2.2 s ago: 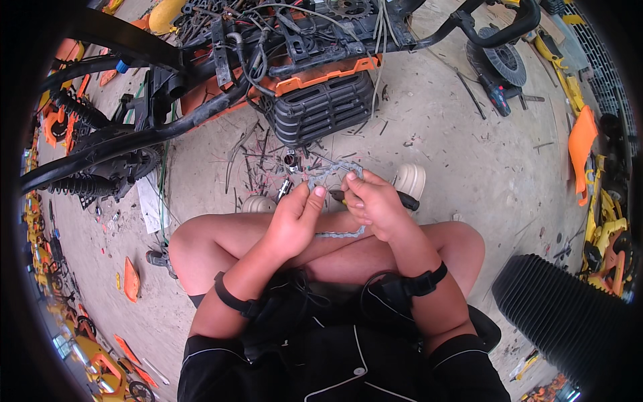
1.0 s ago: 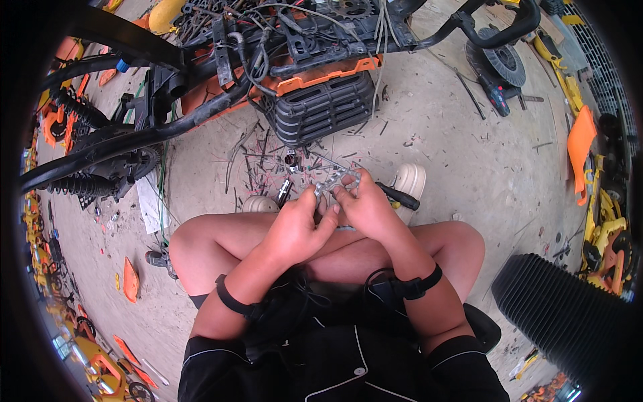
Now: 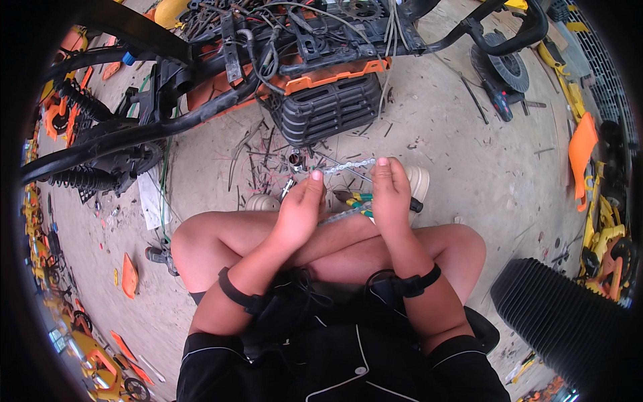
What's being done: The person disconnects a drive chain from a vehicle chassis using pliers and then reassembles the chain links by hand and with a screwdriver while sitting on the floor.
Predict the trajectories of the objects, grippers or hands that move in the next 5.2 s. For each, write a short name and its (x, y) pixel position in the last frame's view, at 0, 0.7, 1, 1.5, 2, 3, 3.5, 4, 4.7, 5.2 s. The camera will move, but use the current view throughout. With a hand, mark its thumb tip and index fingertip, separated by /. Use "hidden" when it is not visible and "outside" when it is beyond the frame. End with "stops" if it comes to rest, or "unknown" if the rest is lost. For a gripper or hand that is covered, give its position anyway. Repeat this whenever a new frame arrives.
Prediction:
silver drive chain loop: (348, 166) (353, 172) (346, 174) (343, 171) (336, 170) (323, 189) (344, 168) (345, 164) (348, 171) (361, 179)
left hand: (320, 174)/(321, 197) (306, 164)/(311, 197) (316, 184)/(310, 204) (300, 177)/(304, 199) (280, 155)/(288, 180) (267, 154)/(279, 179) (279, 159)/(285, 184) (286, 158)/(288, 185) (295, 158)/(292, 200) (317, 191)/(315, 227)
right hand: (381, 158)/(372, 172) (396, 164)/(384, 174) (382, 157)/(370, 171) (378, 160)/(367, 177) (382, 160)/(385, 185) (367, 192)/(351, 209) (409, 165)/(398, 192) (400, 152)/(396, 176) (400, 150)/(398, 175) (408, 148)/(408, 173)

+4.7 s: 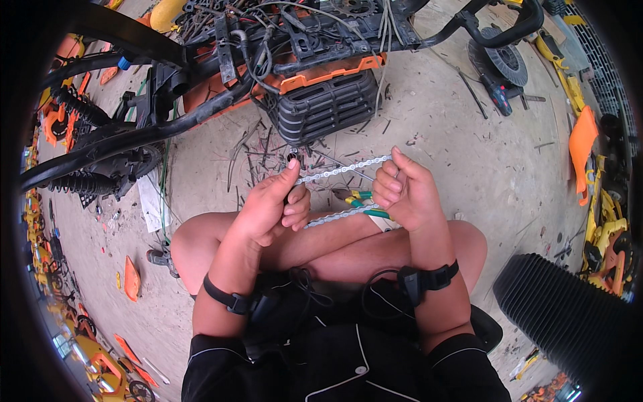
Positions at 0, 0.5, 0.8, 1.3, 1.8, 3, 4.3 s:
silver drive chain loop: (345, 169) (358, 177) (348, 162) (340, 159) (338, 161) (347, 172) (346, 170)
left hand: (290, 157)/(289, 199) (313, 190)/(312, 226) (282, 162)/(306, 192) (277, 152)/(281, 183) (276, 150)/(279, 182) (297, 180)/(299, 205) (305, 178)/(310, 196)
right hand: (397, 147)/(396, 172) (406, 144)/(406, 170) (410, 142)/(407, 167) (399, 144)/(394, 172) (396, 145)/(396, 174) (395, 144)/(392, 173) (394, 148)/(382, 168)

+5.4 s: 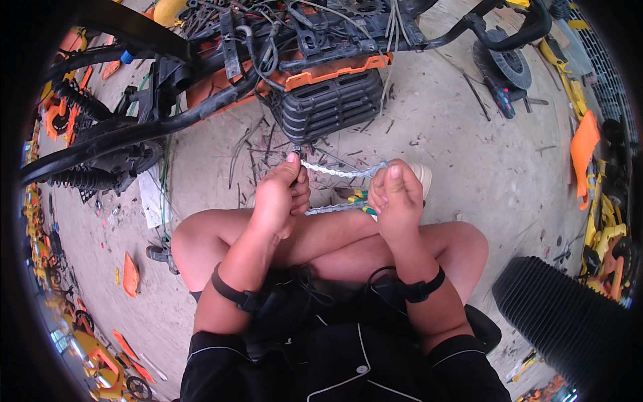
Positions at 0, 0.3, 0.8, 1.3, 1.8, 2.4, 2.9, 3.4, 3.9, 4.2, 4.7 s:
silver drive chain loop: (344, 174) (345, 174) (355, 184) (351, 159) (350, 167) (350, 161) (337, 158) (353, 166) (353, 158) (349, 165) (349, 165)
left hand: (293, 153)/(299, 180) (294, 156)/(298, 181) (331, 189)/(320, 201) (296, 157)/(304, 183) (308, 171)/(312, 196) (303, 169)/(307, 185) (276, 142)/(288, 171) (314, 176)/(314, 192) (307, 162)/(318, 174) (309, 166)/(309, 164) (317, 179)/(310, 171)
right hand: (398, 160)/(384, 184) (396, 159)/(382, 182) (398, 149)/(386, 169) (407, 148)/(393, 169) (398, 147)/(388, 166) (404, 143)/(391, 167) (396, 154)/(384, 178) (405, 144)/(391, 164) (402, 143)/(388, 160) (389, 148)/(382, 157) (381, 152)/(382, 155)

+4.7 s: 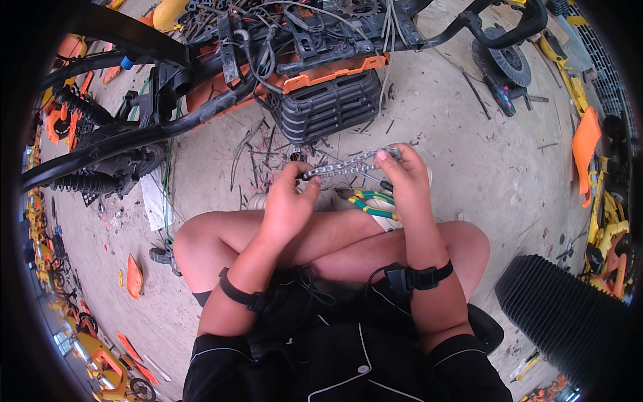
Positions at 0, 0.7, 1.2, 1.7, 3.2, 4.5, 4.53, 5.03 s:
silver drive chain loop: (348, 166) (365, 163) (355, 177) (353, 189) (347, 198) (390, 124) (382, 137) (408, 137)
left hand: (316, 180)/(309, 172) (322, 192)/(316, 179) (341, 200)/(329, 158) (327, 190)/(319, 169) (322, 196)/(315, 182) stops
right hand: (379, 152)/(380, 155) (386, 152)/(385, 157) (359, 180)/(347, 171) (352, 182)/(345, 183) (356, 190)/(359, 199) (381, 177)/(377, 169) (370, 185)/(367, 180) (420, 156)/(418, 151)

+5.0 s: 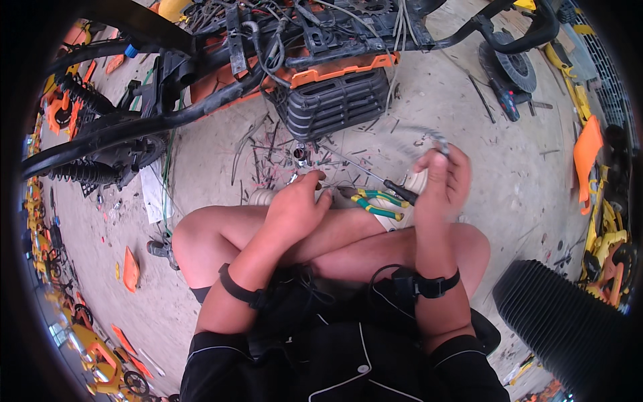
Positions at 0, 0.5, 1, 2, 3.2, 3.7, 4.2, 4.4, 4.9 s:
silver drive chain loop: (417, 138) (322, 226) (400, 139) (351, 185) (362, 174) (339, 190) (332, 184) (318, 219) (314, 236)
left hand: (326, 192)/(319, 177) (305, 166)/(306, 151) (301, 162)/(304, 152) (303, 163)/(307, 155) (308, 167)/(312, 160) stops
right hand: (428, 157)/(426, 152) (328, 235)/(331, 233) (360, 176)/(363, 175) (355, 173)/(356, 190) (364, 161)/(365, 179) (333, 189)/(345, 198) (331, 193)/(345, 203) (321, 222)/(333, 228) (317, 226)/(328, 235)

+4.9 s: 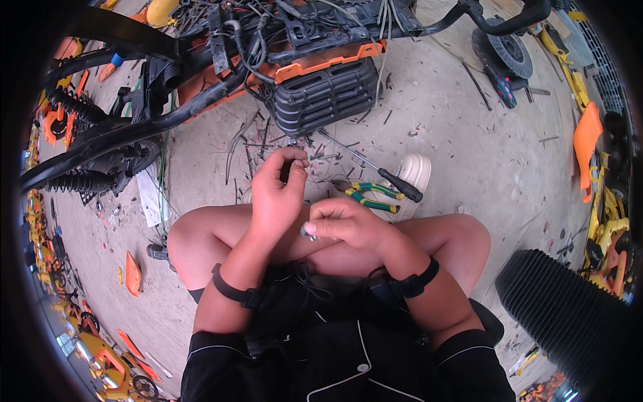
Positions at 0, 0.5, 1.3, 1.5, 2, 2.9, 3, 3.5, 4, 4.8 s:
silver drive chain loop: (306, 232) (327, 165) (321, 198) (330, 197) (324, 214) (308, 209) (306, 208) (310, 214) (308, 211) (377, 137)
right hand: (308, 223)/(321, 231) (319, 193)/(327, 185) (313, 207)/(330, 212) (318, 204)/(328, 205) (310, 215)/(330, 218) (310, 220)/(332, 228) (314, 215)/(335, 226) (305, 227)/(328, 229) (307, 233)/(323, 237) (343, 175)/(360, 188)

